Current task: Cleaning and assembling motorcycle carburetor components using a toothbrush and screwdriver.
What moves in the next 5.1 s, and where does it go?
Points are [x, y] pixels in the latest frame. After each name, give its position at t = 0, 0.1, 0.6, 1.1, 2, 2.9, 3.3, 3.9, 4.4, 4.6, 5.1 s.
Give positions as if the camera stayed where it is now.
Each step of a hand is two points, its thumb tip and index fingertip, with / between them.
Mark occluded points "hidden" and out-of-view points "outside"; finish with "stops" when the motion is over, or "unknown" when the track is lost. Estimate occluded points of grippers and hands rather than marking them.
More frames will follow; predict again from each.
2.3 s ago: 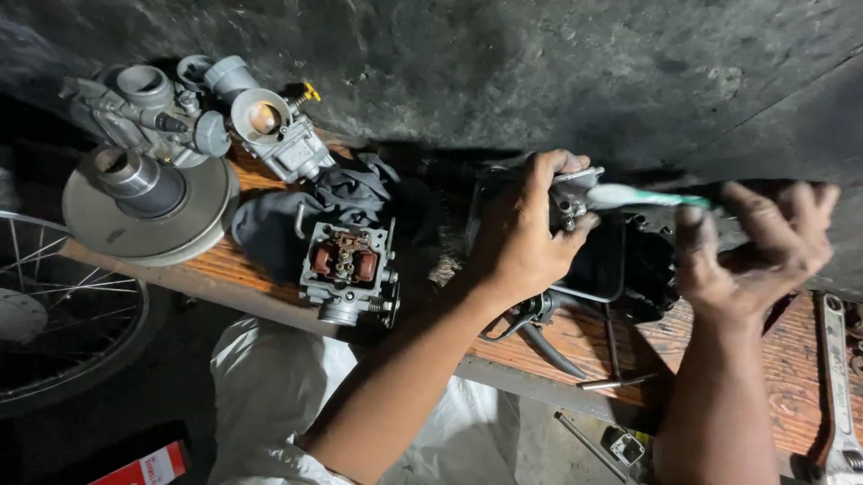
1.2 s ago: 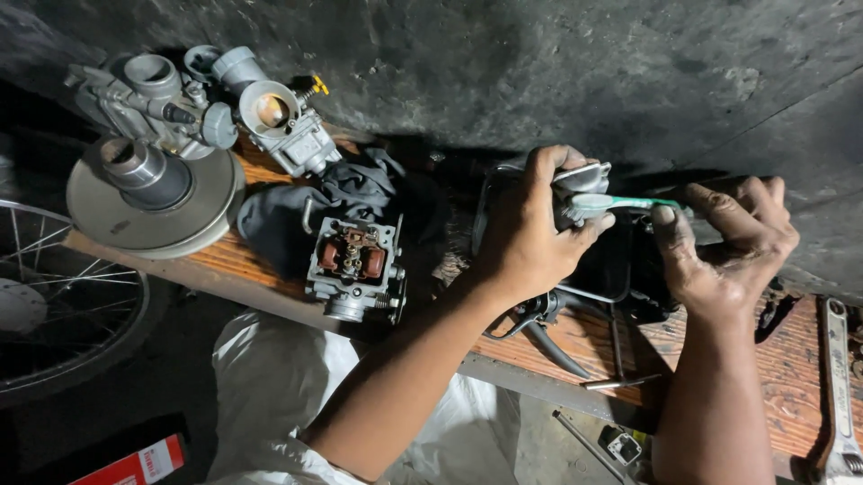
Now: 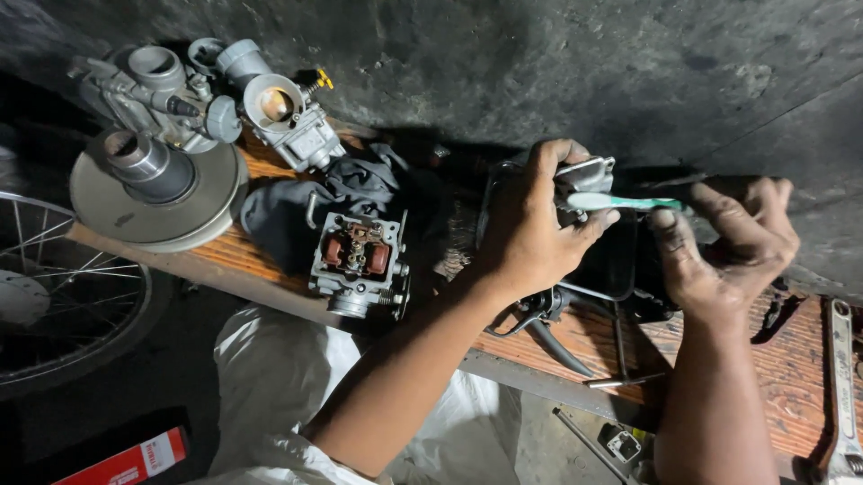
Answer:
silver carburetor float bowl: [584, 183] [583, 181] [578, 183] [582, 175] [585, 165] [585, 170] [589, 170] [589, 172] [574, 170] [583, 172] [575, 168]
green and white toothbrush: [634, 203] [634, 198] [673, 171] [618, 203] [698, 174] [691, 176] [640, 190] [641, 199] [668, 183] [654, 205] [660, 192]
left hand: [611, 219]/[581, 161] [612, 218]/[581, 160] [608, 208]/[575, 155] [605, 193]/[583, 139] [608, 191]/[586, 124] [606, 204]/[560, 123] [614, 210]/[563, 131] [603, 211]/[561, 135] [601, 204]/[551, 133] [593, 220]/[557, 137] [601, 206]/[548, 129]
right hand: [659, 213]/[687, 182] [658, 204]/[686, 179] [700, 183]/[742, 166] [617, 224]/[642, 214] [730, 198]/[758, 178] [725, 191]/[741, 177] [667, 202]/[693, 181] [672, 213]/[700, 186] [698, 194]/[724, 182] [685, 218]/[703, 190] [689, 202]/[714, 186]

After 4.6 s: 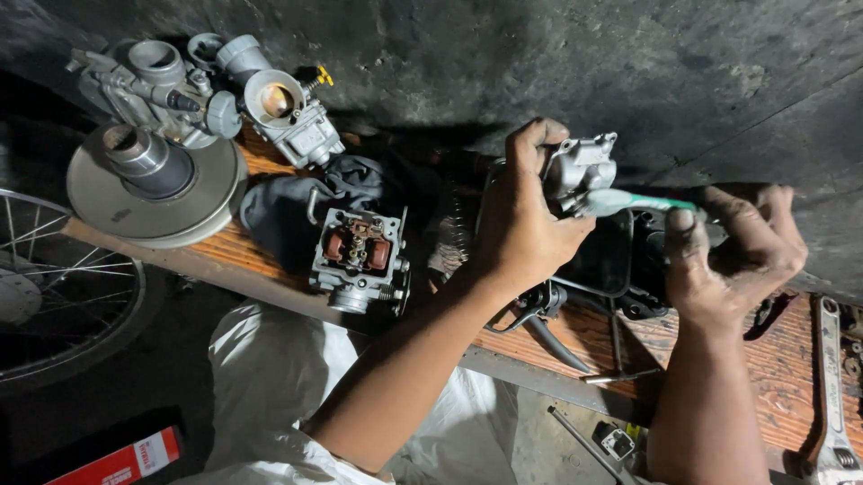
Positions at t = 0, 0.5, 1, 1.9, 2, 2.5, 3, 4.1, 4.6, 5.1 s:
silver carburetor float bowl: [581, 170] [573, 165] [578, 165] [574, 167] [575, 167] [577, 168] [579, 173] [586, 188] stops
green and white toothbrush: [650, 202] [656, 189] [641, 200] [636, 188] [645, 185] [682, 171] [649, 180] [659, 175] stops
left hand: [590, 218]/[555, 134] [598, 203]/[547, 127] [591, 216]/[551, 129] [594, 205]/[551, 132] [596, 203]/[552, 133] [597, 206]/[551, 129] [597, 209]/[558, 132] [576, 229]/[584, 145] [578, 232]/[590, 147] [577, 231]/[592, 149]
right hand: [680, 215]/[697, 188] [684, 200]/[708, 184] [668, 204]/[691, 187] [663, 200]/[683, 171] [670, 195]/[695, 173] [708, 183]/[730, 170] [671, 194]/[698, 172] [685, 189]/[719, 174] [686, 190]/[714, 172] [684, 193]/[710, 176]

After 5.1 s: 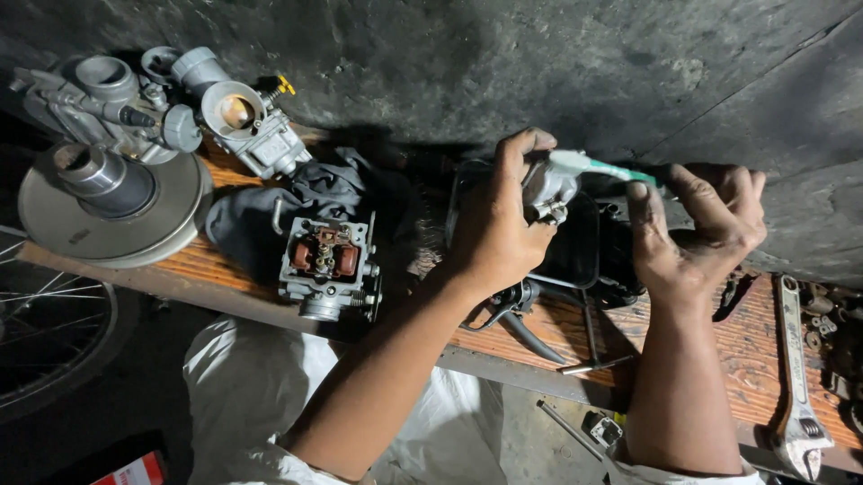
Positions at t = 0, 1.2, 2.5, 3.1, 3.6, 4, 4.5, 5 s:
silver carburetor float bowl: [549, 186] [541, 169] [544, 166] [517, 148] [518, 155] [521, 158] stops
green and white toothbrush: [612, 170] [639, 156] [640, 160] [576, 196] [573, 198] [625, 158] [612, 174] [587, 187]
left hand: [542, 226]/[548, 145] [568, 206]/[522, 130] [571, 203]/[519, 129] [541, 169]/[494, 115] [521, 156]/[491, 117] [529, 161]/[501, 118] [525, 153]/[504, 119] [532, 157]/[513, 122]
right hand: [638, 184]/[662, 166] [663, 170]/[682, 159] [664, 171]/[683, 160] [608, 208]/[619, 195] [609, 206]/[632, 199] [652, 173]/[662, 172] [635, 182]/[652, 170] [605, 195]/[630, 175]

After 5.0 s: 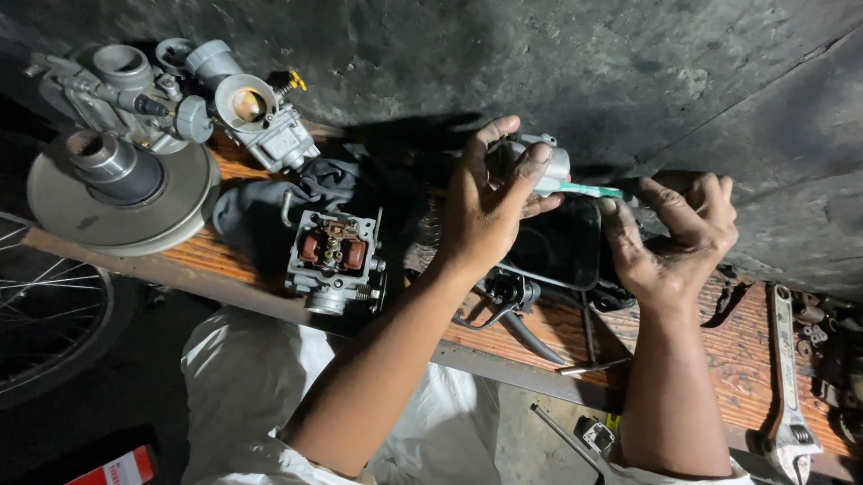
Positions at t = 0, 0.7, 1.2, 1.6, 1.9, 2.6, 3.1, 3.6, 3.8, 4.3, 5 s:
silver carburetor float bowl: [533, 162] [525, 156] [524, 157] [519, 154] [531, 162] [538, 173] [542, 177] [537, 179] stops
green and white toothbrush: [591, 190] [616, 179] [590, 181] [605, 178] [623, 174] [627, 163] [611, 187] [631, 176] [615, 196] [622, 192] [640, 170]
left hand: [540, 157]/[520, 123] [524, 142]/[507, 113] [528, 143]/[511, 113] [519, 140]/[501, 110] [524, 142]/[514, 115] [520, 142]/[529, 122] [515, 149]/[541, 131] [506, 146]/[541, 142] stops
right hand: [609, 198]/[633, 179] [640, 193]/[662, 178] [614, 191]/[640, 176] [630, 188]/[649, 177] [643, 187]/[663, 172] [646, 177]/[662, 166] [630, 193]/[648, 174] [653, 188]/[668, 174] [635, 202]/[656, 179] [645, 201]/[669, 176] [664, 183]/[688, 172]

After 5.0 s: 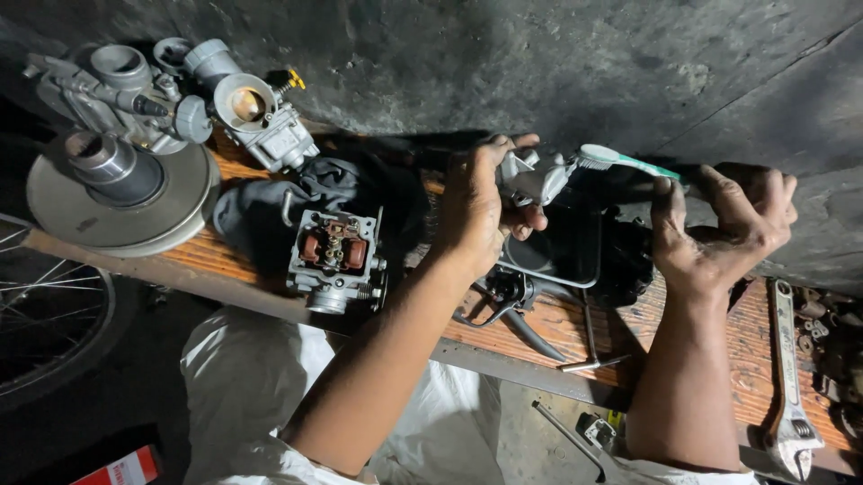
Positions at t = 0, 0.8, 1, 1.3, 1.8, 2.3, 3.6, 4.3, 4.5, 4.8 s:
silver carburetor float bowl: [535, 176] [532, 173] [530, 169] [533, 167] [536, 158] [540, 156] [552, 175] stops
green and white toothbrush: [641, 164] [634, 167] [612, 181] [567, 213] [580, 203] [635, 178] [628, 166] [596, 183] [619, 169] [612, 182]
left hand: [502, 140]/[543, 140] [501, 146]/[531, 129] [500, 151]/[522, 123] [533, 159]/[518, 116] [568, 181]/[518, 125] [578, 188]/[534, 131] [570, 208]/[565, 146] stops
right hand: [664, 178]/[688, 166] [660, 187]/[681, 172] [652, 204]/[659, 188] [598, 229]/[614, 212] [613, 227]/[641, 210] [671, 192]/[686, 180] [654, 180]/[679, 166] [623, 192]/[641, 185] [644, 181]/[660, 173] [640, 191]/[655, 185]

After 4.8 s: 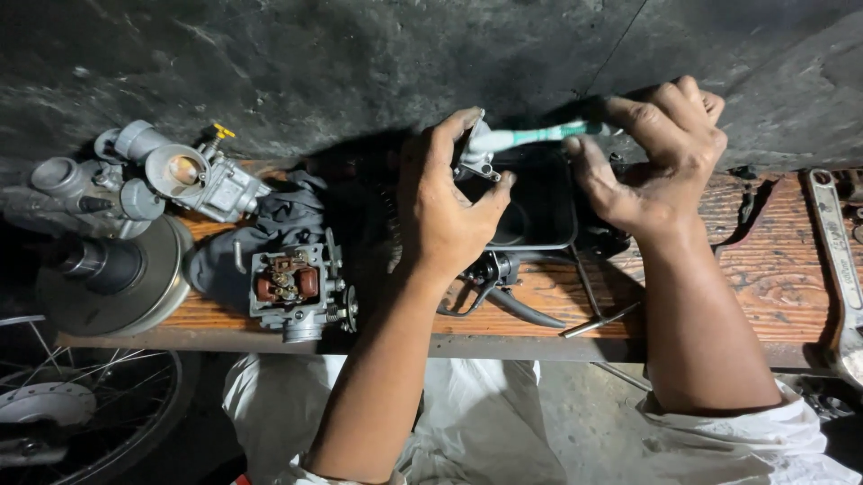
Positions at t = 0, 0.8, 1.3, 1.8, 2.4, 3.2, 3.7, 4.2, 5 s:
silver carburetor float bowl: [477, 145] [476, 149] [474, 149] [472, 141] [466, 140] [462, 139] [466, 118] [480, 124] [515, 151]
green and white toothbrush: [545, 133] [552, 125] [566, 107] [541, 140] [553, 129] [565, 125] [535, 166] [539, 175] [574, 172]
left hand: [505, 173]/[476, 115] [506, 175]/[474, 115] [508, 174]/[472, 116] [515, 170]/[467, 112] [518, 165]/[455, 113] [508, 159]/[441, 112] [493, 155]/[426, 110] [501, 155]/[428, 108] [480, 181]/[481, 132]
right hand: [574, 135]/[594, 122] [585, 130]/[608, 115] [595, 115]/[616, 96] [569, 144]/[591, 123] [582, 131]/[606, 114] [598, 136]/[616, 103] [557, 176]/[566, 147] [547, 184]/[555, 162] [539, 176]/[549, 140]

